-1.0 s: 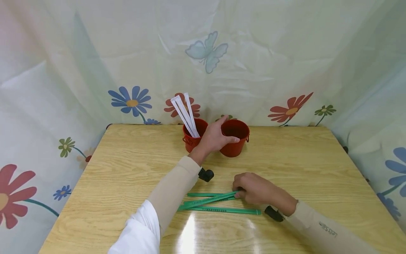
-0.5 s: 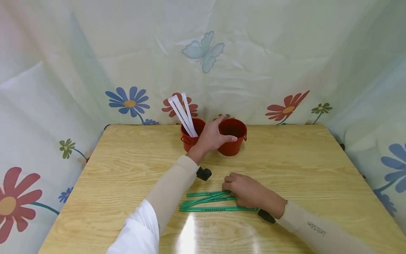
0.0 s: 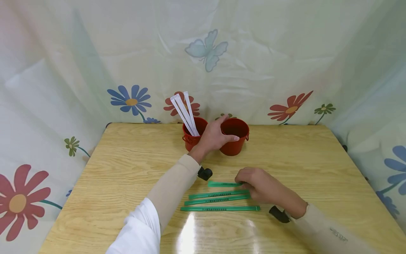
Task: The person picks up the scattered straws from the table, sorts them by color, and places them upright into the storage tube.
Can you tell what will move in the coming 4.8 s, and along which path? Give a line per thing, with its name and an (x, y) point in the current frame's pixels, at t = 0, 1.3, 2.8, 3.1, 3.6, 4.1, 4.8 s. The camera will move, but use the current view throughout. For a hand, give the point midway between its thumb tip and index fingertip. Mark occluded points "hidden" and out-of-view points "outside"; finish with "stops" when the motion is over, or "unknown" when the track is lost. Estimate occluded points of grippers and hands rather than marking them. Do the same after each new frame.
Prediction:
green wrapped straw: (238, 185) (244, 100) (229, 116) stops
green wrapped straw: (224, 193) (224, 193) (222, 193) (223, 193) (234, 190) (240, 166) (246, 123)
right hand: (249, 185) (247, 118) (234, 192) (236, 193) (249, 192) (253, 171) (254, 132)

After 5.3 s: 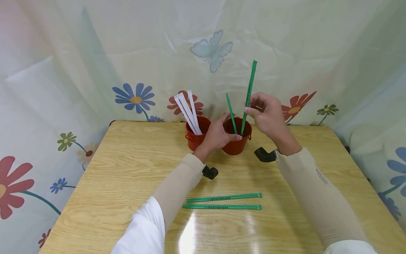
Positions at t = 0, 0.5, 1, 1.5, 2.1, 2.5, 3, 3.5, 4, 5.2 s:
green wrapped straw: (249, 98) (237, 106) (233, 115) stops
green wrapped straw: (225, 198) (225, 198) (225, 198) (225, 198) (223, 196) (233, 190) (244, 161) (253, 111) (241, 104) (233, 113)
right hand: (254, 108) (246, 113) (245, 118) (236, 171) (239, 197) (249, 190) (257, 167) (259, 124) (249, 112) (242, 138)

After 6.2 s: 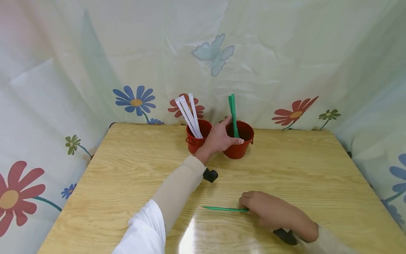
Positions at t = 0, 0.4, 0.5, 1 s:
green wrapped straw: (239, 210) (253, 179) (255, 166) (254, 103)
right hand: (257, 214) (268, 188) (269, 176) (258, 117)

